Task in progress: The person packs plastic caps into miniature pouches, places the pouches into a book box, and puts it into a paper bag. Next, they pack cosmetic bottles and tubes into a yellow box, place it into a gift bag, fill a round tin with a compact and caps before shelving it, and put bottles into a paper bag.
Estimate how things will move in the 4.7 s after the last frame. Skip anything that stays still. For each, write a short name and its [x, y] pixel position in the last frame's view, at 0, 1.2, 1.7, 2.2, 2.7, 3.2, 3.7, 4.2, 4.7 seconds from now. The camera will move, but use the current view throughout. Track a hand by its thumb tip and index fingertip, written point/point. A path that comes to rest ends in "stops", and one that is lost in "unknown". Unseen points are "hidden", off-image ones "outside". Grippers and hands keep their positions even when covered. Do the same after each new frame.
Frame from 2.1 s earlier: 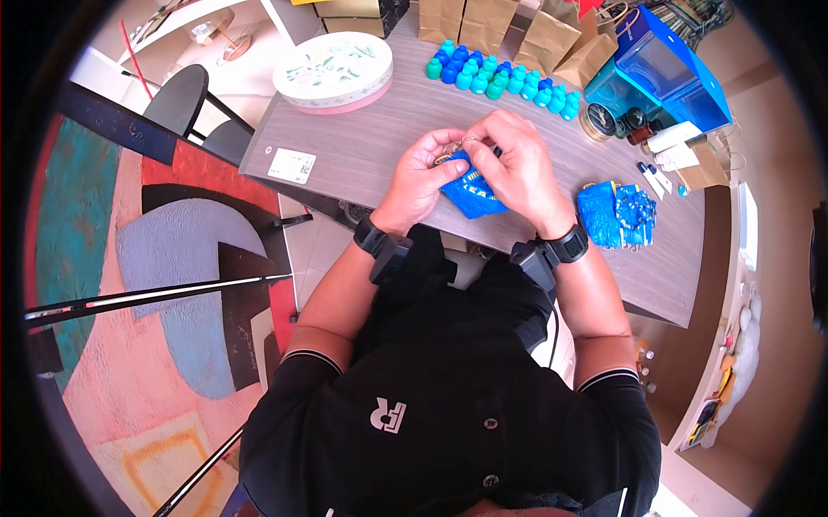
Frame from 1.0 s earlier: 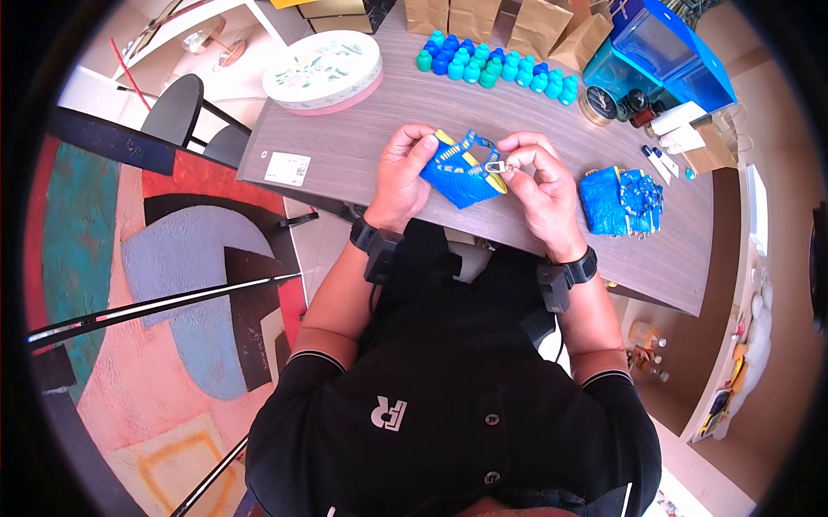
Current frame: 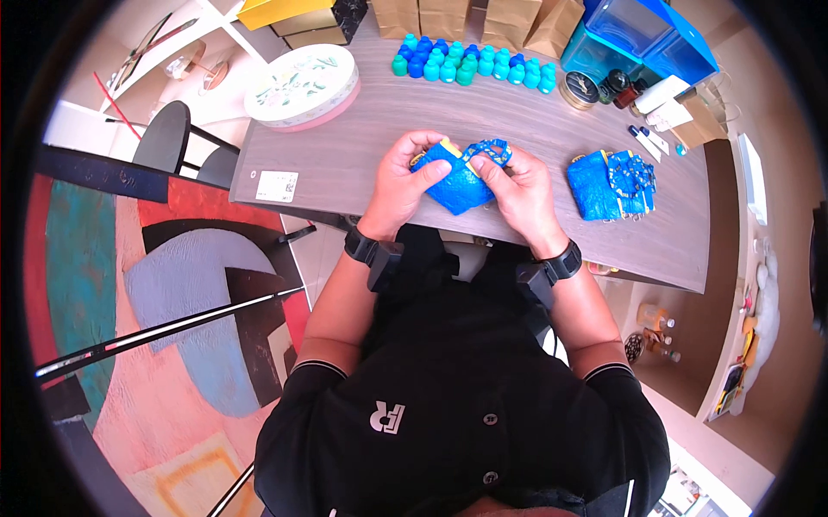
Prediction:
miniature blue pouch with yellow zipper: [458, 181] [518, 169] [578, 194] [573, 183] stops
open yellow box: [285, 9] [285, 9] [285, 9] [285, 9] [285, 9] [285, 9] [285, 9] outside outside
left hand: [442, 164]/[441, 141] [465, 179]/[462, 139] [459, 171]/[461, 141] [459, 174]/[463, 150] [463, 179]/[468, 158] [411, 121]/[412, 93] [299, 13]/outside [293, 8]/outside [230, 53]/[218, 48]
right hand: [474, 164]/[470, 160] [532, 184]/[549, 163] [597, 197]/[633, 177] [566, 203]/[585, 169] [567, 201]/[591, 168] [548, 220]/[563, 193] [578, 208]/[597, 184] [524, 229]/[528, 222] [512, 222]/[516, 219]

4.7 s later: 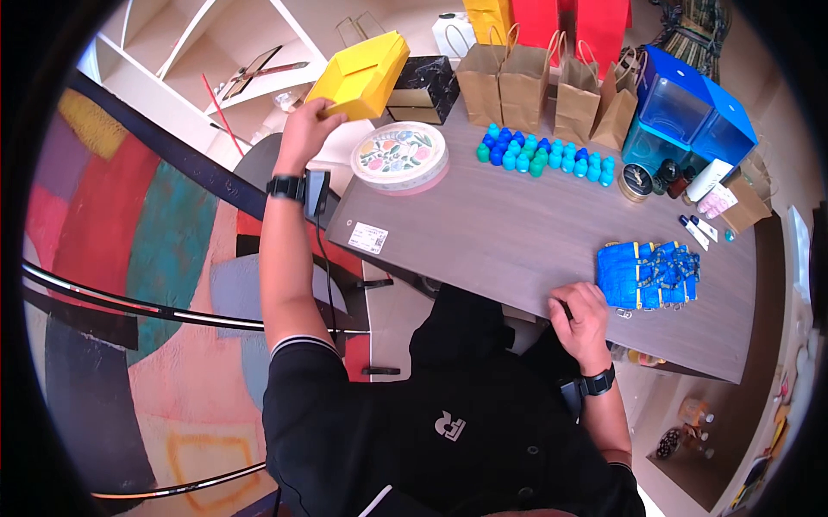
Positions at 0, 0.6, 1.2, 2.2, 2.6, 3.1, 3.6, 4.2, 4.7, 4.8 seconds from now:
open yellow box: [360, 76] [377, 148] [376, 147] [374, 148] [382, 148] stops
black marble-patterned book box: [420, 81] [420, 81] [420, 81] [420, 81] [420, 81] [425, 79] [422, 73] [465, 131] [529, 231] [528, 233]
left hand: [343, 118]/[333, 109] [359, 191]/[352, 177] [374, 197]/[363, 169] [383, 195]/[373, 184] [388, 156]/[371, 130] [440, 81]/[410, 74] [430, 81]/[393, 56] [454, 183]/[440, 77] [539, 272]/[512, 209] [536, 274]/[508, 212]
right hand: [555, 303]/[558, 300] [559, 297]/[562, 294] [558, 299]/[561, 297] [558, 300]/[561, 300] [559, 299]/[562, 299] [563, 300]/[567, 298] [564, 301]/[569, 297] [563, 301]/[569, 300] [545, 288]/[557, 283] [548, 281]/[558, 277]

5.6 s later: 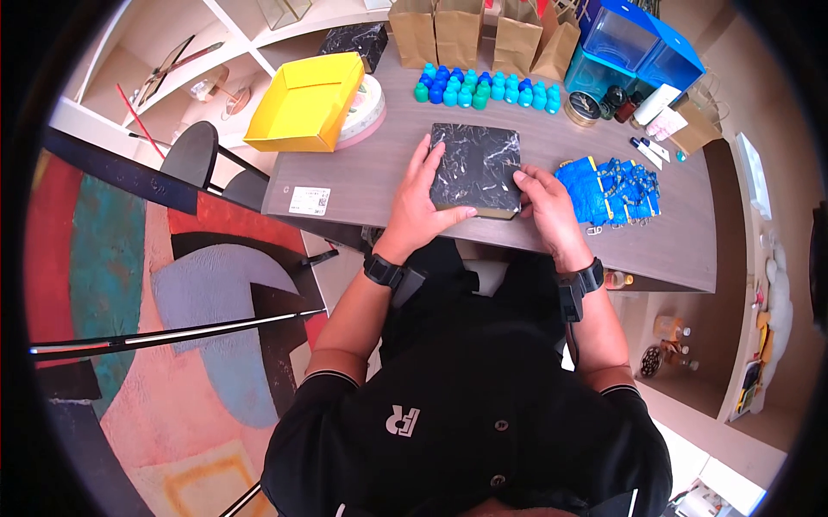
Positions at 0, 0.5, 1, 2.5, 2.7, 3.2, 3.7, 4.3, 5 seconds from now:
miniature blue pouch with yellow zipper: [582, 187] [582, 187] hidden [588, 180] [567, 146] [467, 150] [476, 163] [483, 162] [470, 164]
left hand: [473, 215]/[442, 144] [479, 212]/[453, 138] [483, 214]/[456, 139] [377, 163]/[399, 181] [384, 166]/[401, 172] [397, 170]/[404, 158] stops
right hand: [517, 176]/[515, 170] [524, 169]/[531, 158] [552, 161]/[573, 130] [595, 195]/[600, 208] [583, 172]/[594, 175] [479, 172]/[476, 158] [481, 188]/[488, 177] [482, 195]/[490, 178] [584, 205]/[614, 181]

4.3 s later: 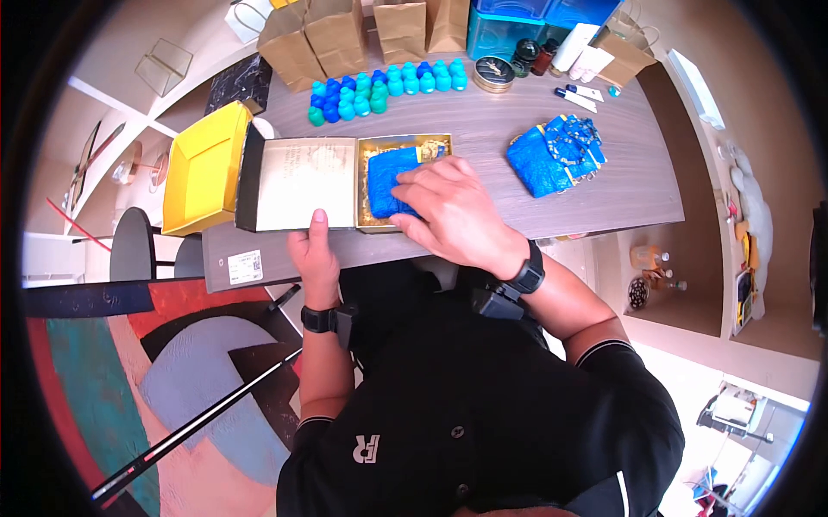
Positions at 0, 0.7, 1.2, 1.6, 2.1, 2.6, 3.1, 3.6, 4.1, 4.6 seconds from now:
miniature blue pouch with yellow zipper: [537, 162] [530, 157] [553, 153] [449, 155] [418, 179] [420, 181] [408, 186] [400, 188] hidden hidden
right hand: [400, 220]/[403, 199] [520, 181]/[546, 147] [559, 157]/[563, 132] [467, 161]/[462, 128] [443, 161]/[435, 126] [432, 202]/[423, 180] [408, 215]/[397, 209] [388, 201]/[389, 185] [396, 201]/[385, 178] [384, 204]/[373, 168]

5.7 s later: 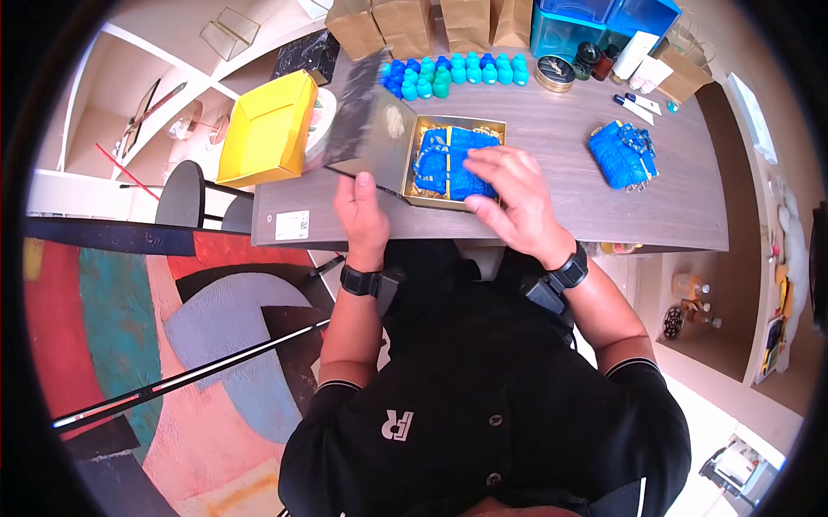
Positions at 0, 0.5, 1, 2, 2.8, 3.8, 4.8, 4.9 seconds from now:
black marble-patterned book box: [455, 162] [464, 159] [458, 162] [454, 154] outside outside outside outside
left hand: [365, 174]/[367, 151] [452, 196]/[443, 163] [449, 195]/[431, 157] [431, 195]/[413, 159] [423, 192]/[416, 167] [406, 204]/[404, 181] [397, 190]/[394, 169] [399, 190]/[395, 169]
right hand: [469, 204]/[468, 168] [537, 150]/[548, 121] [518, 171]/[526, 164] [487, 155]/[509, 150] outside outside outside outside

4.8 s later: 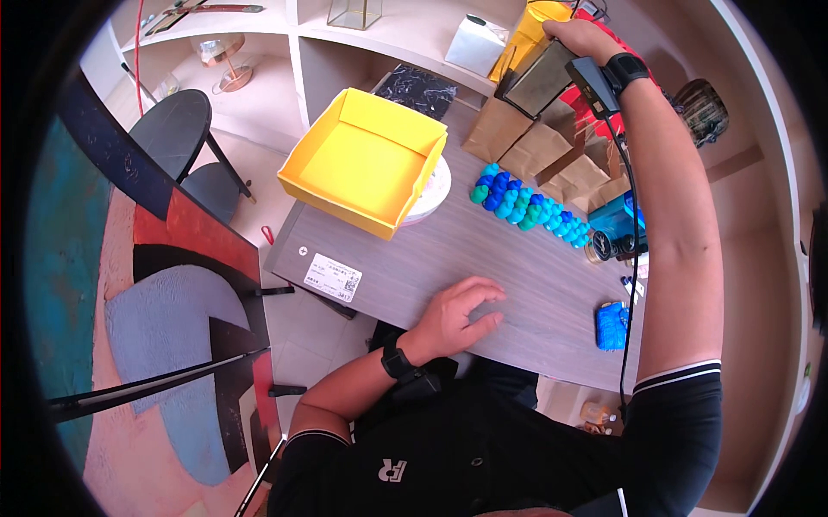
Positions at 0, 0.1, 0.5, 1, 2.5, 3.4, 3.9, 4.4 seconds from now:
black marble-patterned book box: [538, 76] [538, 76] [539, 79] [539, 76] [513, 87] [517, 96] stops
left hand: [496, 317]/[501, 298] [497, 318]/[502, 298] [520, 239]/[522, 208] [485, 105]/[490, 100] [489, 100]/[494, 87] [505, 117]/[502, 95] [498, 116]/[501, 98] [454, 101]/[413, 70]
right hand: [549, 32]/[557, 38] [547, 31]/[556, 38] [542, 34]/[551, 35] [542, 28]/[554, 31] [519, 62]/[533, 57] [647, 121]/[649, 130] [675, 325]/[669, 329] [594, 359]/[594, 363]

